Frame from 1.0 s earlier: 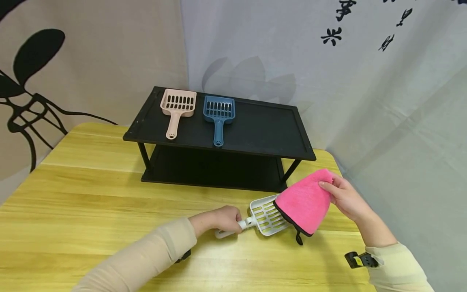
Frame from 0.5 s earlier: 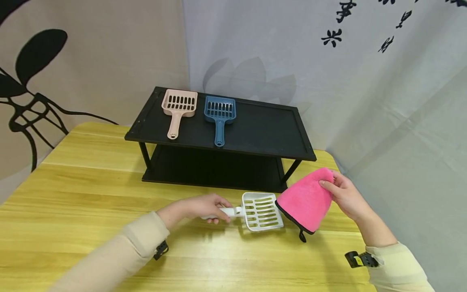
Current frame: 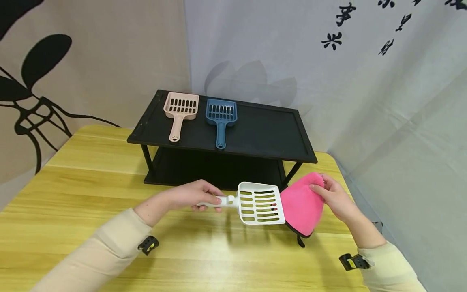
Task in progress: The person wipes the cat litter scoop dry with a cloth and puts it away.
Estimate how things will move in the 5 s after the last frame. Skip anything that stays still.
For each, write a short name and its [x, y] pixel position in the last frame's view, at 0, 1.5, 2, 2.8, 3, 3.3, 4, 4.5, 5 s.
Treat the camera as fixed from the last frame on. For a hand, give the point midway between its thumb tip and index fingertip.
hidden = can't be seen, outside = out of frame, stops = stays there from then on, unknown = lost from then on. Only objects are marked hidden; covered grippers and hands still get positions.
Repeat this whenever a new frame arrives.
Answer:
white cat litter scoop: [252, 203] [244, 202] [245, 206] [251, 214] [252, 216] [252, 214] [233, 191] [239, 193] [237, 190]
pink cloth with black trim: [303, 205] [264, 195] [266, 200] [258, 192] [255, 195] [259, 197] [281, 201] [259, 211] [282, 203]
left hand: [220, 202] [228, 203] [222, 202] [221, 209] [224, 208] [223, 206] [200, 196] [212, 199] [207, 199]
right hand: [304, 184] [248, 204] [253, 220] [262, 195] [251, 205] [256, 205] [274, 188] [251, 194] [276, 187]

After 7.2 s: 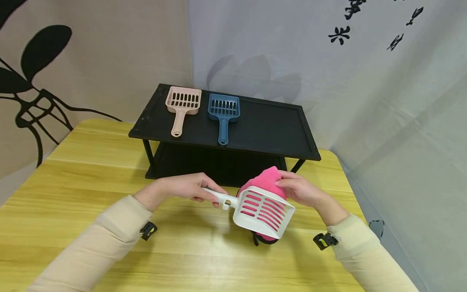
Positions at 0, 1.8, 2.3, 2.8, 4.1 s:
white cat litter scoop: [255, 209] [272, 144] [268, 135] [266, 134] [269, 116]
pink cloth with black trim: [264, 199] hidden hidden [315, 213] hidden
left hand: [219, 200] [241, 159] [248, 149] [245, 166] unknown

